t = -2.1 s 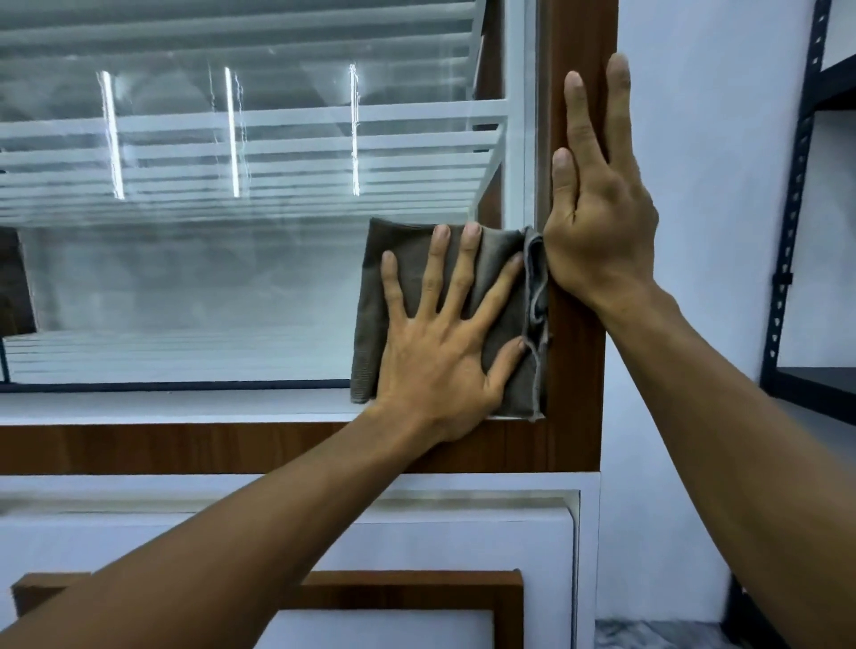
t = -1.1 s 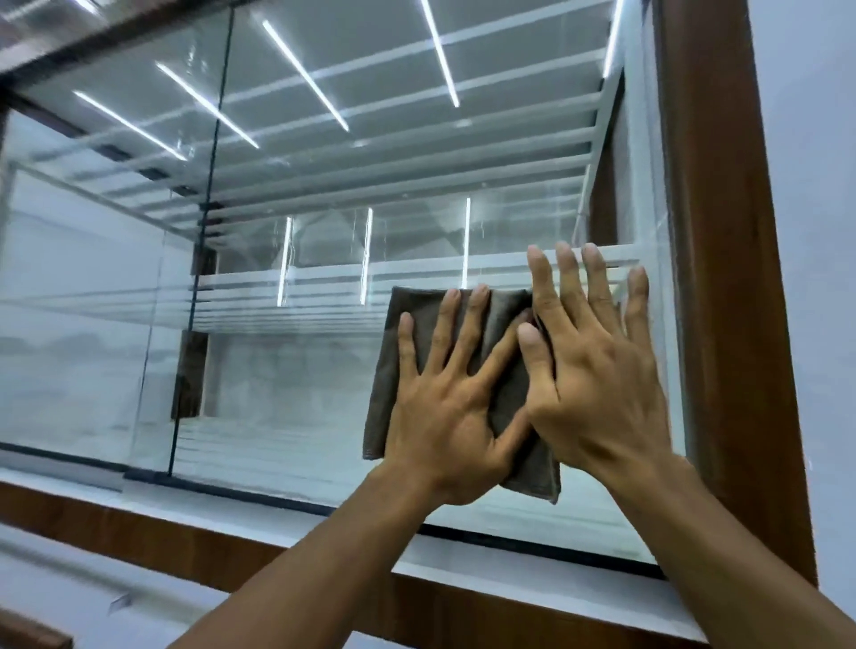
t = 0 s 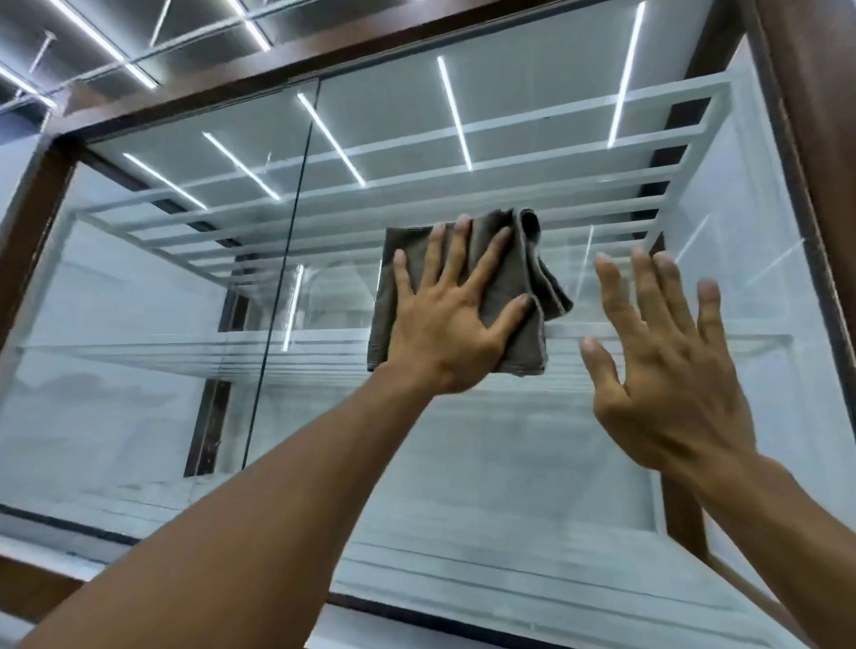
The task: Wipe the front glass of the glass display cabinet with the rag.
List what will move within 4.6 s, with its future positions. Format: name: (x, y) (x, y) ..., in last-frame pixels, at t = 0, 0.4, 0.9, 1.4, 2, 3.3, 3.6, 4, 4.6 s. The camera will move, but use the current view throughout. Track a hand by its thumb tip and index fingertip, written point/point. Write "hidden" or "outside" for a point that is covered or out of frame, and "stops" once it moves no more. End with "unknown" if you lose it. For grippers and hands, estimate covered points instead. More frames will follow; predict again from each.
gray cloth rag: (465, 294) (462, 299) (449, 307) (435, 309) (401, 301) (290, 307) (313, 337) (303, 382) (261, 393)
left hand: (522, 295)/(500, 227) (519, 301)/(498, 231) (508, 311)/(495, 235) (496, 314)/(482, 240) (456, 303)/(441, 233) (329, 304)/(315, 248) (360, 348)/(354, 281) (351, 397)/(345, 324) (306, 393)/(287, 331)
right hand: (593, 336)/(613, 248) (548, 316)/(553, 241) (531, 296)/(533, 229) (525, 298)/(522, 233) (507, 291)/(515, 224) (409, 327)/(425, 262) (408, 329)/(419, 268) (380, 375)/(391, 309) (381, 402)/(393, 334)

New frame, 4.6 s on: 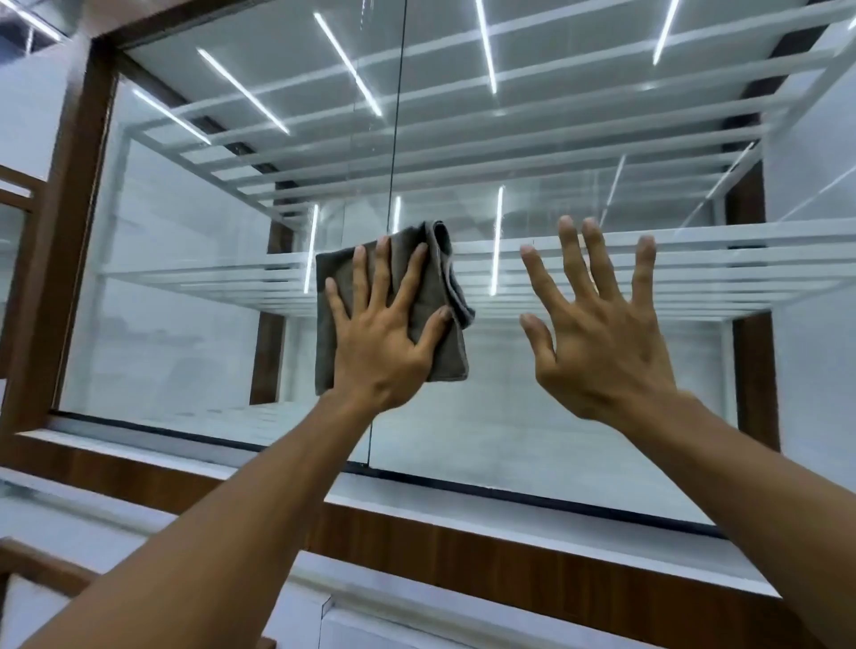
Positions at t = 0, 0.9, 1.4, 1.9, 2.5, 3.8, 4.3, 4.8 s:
gray cloth rag: (392, 308) (433, 419) (446, 423) (492, 443) (632, 446) (745, 457) (838, 467) outside
left hand: (440, 307)/(412, 243) (496, 429)/(467, 348) (512, 436)/(489, 352) (561, 464)/(533, 375) (724, 487)/(700, 374) (656, 469)/(627, 369) (677, 433)/(656, 346) (779, 462)/(761, 358)
right hand: (530, 312)/(537, 243) (577, 406)/(569, 332) (693, 418)/(694, 337) (715, 438)/(713, 354) (807, 444)/(798, 358) (679, 464)/(688, 375) (755, 473)/(752, 378) (855, 470)/outside

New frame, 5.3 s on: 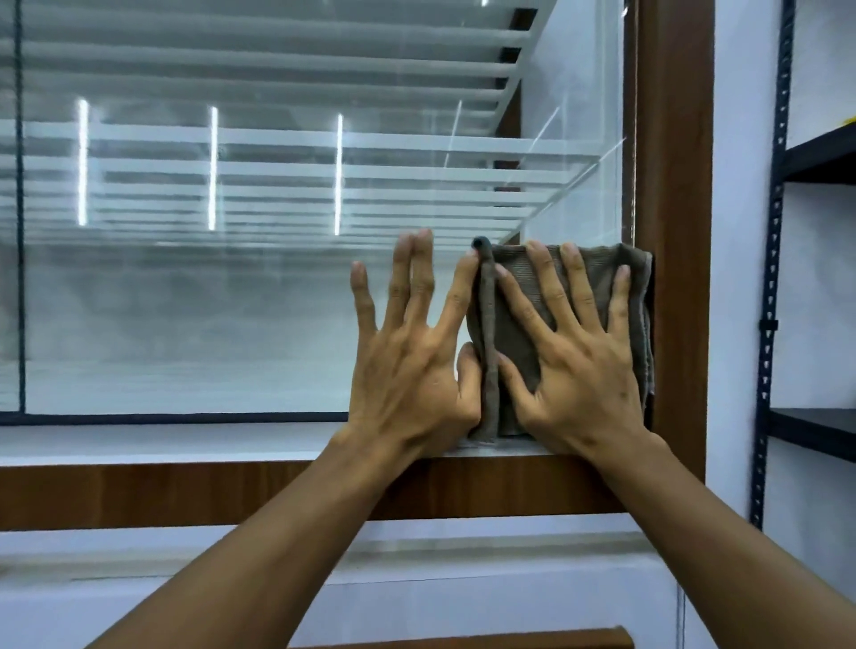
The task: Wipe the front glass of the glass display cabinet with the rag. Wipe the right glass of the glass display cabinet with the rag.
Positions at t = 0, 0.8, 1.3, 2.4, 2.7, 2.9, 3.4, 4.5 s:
gray cloth rag: (562, 340) (546, 142) (562, 105) outside outside outside outside outside
left hand: (467, 349)/(462, 248) (558, 154)/(550, 56) (556, 97)/(532, 50) outside outside outside outside outside
right hand: (494, 350)/(510, 262) (500, 133)/(501, 56) (534, 107)/(527, 44) outside outside outside outside outside

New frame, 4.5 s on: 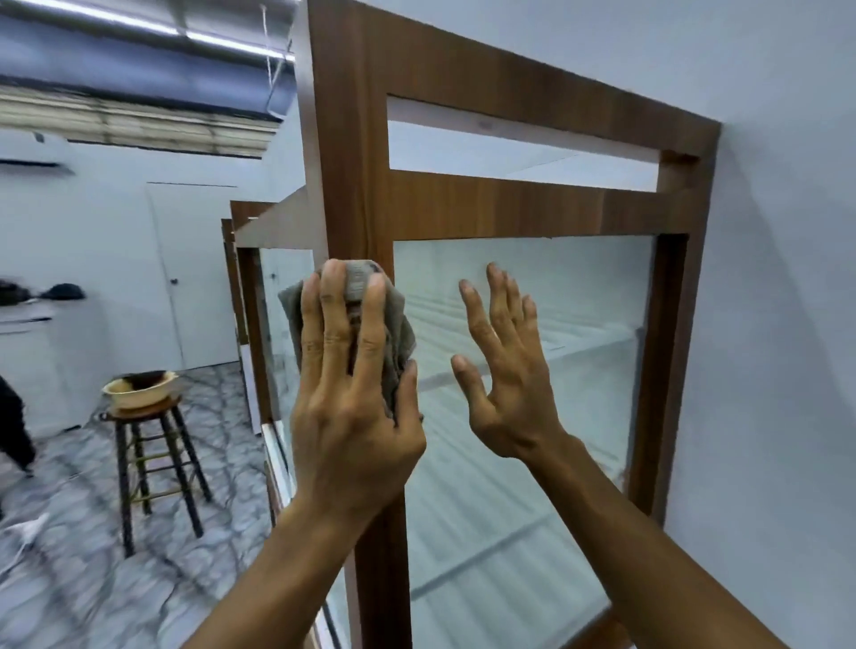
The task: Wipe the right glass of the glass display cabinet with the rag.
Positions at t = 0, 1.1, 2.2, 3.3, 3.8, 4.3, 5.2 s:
gray cloth rag: (350, 340) (442, 313) (507, 308) (508, 310) (509, 309) (537, 299) (572, 295)
left hand: (407, 359)/(360, 273) (472, 294)/(422, 251) (516, 321)/(474, 262) (480, 371)/(444, 315) (472, 362)/(432, 316) (501, 337)/(479, 278) (493, 342)/(469, 294)
right hand: (453, 345)/(469, 278) (536, 313)/(544, 257) (523, 322)/(507, 251) (475, 332)/(484, 273) (498, 313)/(485, 267) (525, 305)/(526, 258) (559, 299)/(561, 257)

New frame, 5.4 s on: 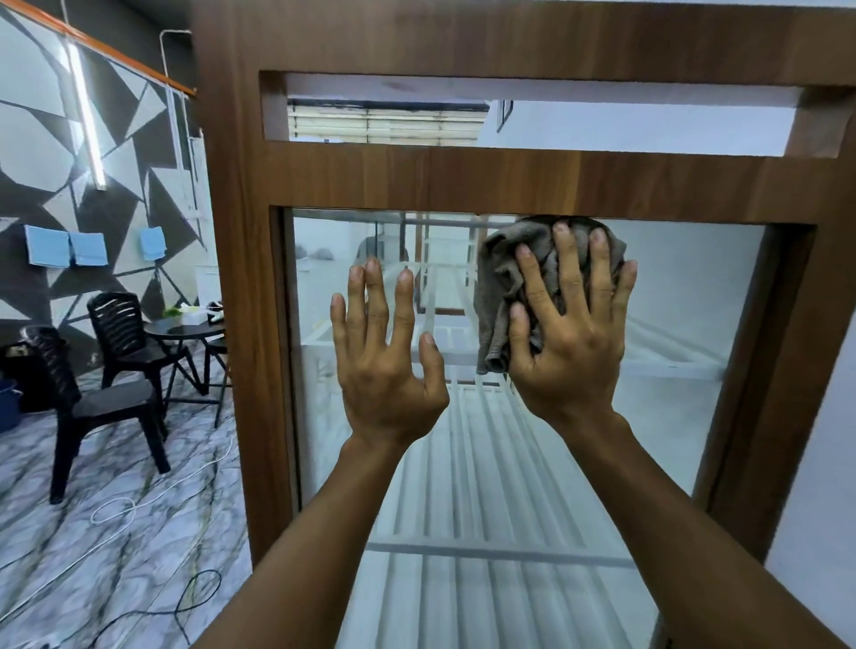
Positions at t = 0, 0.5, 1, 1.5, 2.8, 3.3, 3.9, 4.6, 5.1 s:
gray cloth rag: (546, 290) (539, 295) (618, 293) (557, 292) (497, 285) (390, 279) (396, 293) (428, 318) (446, 375)
left hand: (422, 325)/(393, 268) (423, 333)/(394, 271) (422, 337)/(393, 275) (423, 338)/(393, 277) (423, 342)/(398, 274) (373, 351)/(349, 286) (429, 299)/(408, 240) (472, 333)/(448, 272) (478, 392)/(467, 336)
right hand: (524, 294)/(534, 241) (502, 304)/(522, 244) (578, 296)/(606, 240) (529, 301)/(541, 240) (462, 294)/(481, 236) (347, 296)/(362, 229) (493, 328)/(492, 266) (503, 350)/(523, 290) (529, 384)/(545, 329)

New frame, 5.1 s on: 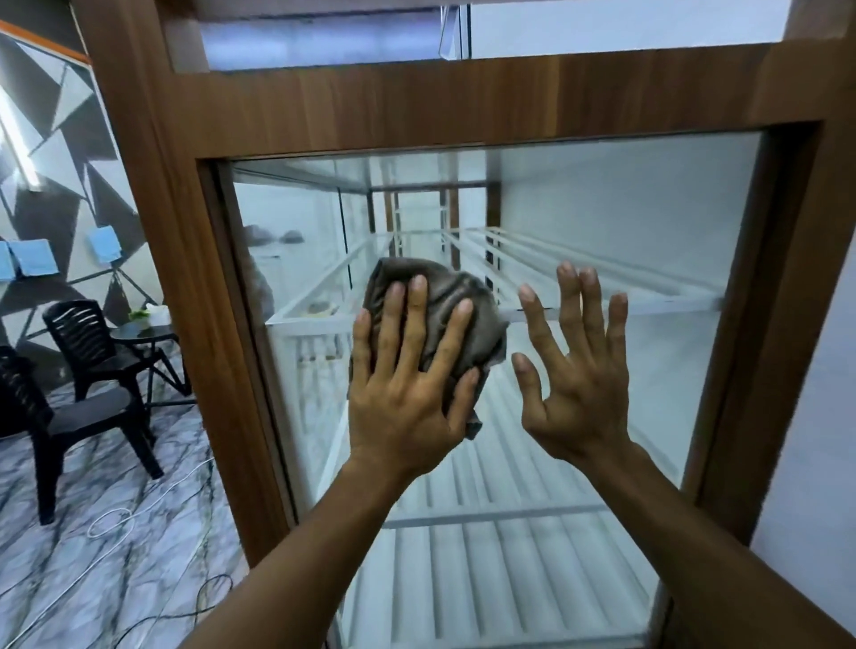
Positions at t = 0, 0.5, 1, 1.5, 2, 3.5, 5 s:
gray cloth rag: (432, 341) (415, 392) (365, 321) (334, 385) (360, 458) (478, 367) (589, 428)
left hand: (468, 355)/(450, 296) (447, 406)/(432, 349) (410, 326)/(376, 267) (381, 385)/(332, 336) (404, 450)/(361, 404) (506, 387)/(492, 326) (621, 456)/(632, 384)
right hand: (522, 340)/(534, 278) (533, 355)/(546, 298) (448, 344)/(454, 281) (433, 358)/(433, 286) (432, 397)/(416, 340) (584, 417)/(597, 366) (651, 464)/(658, 400)

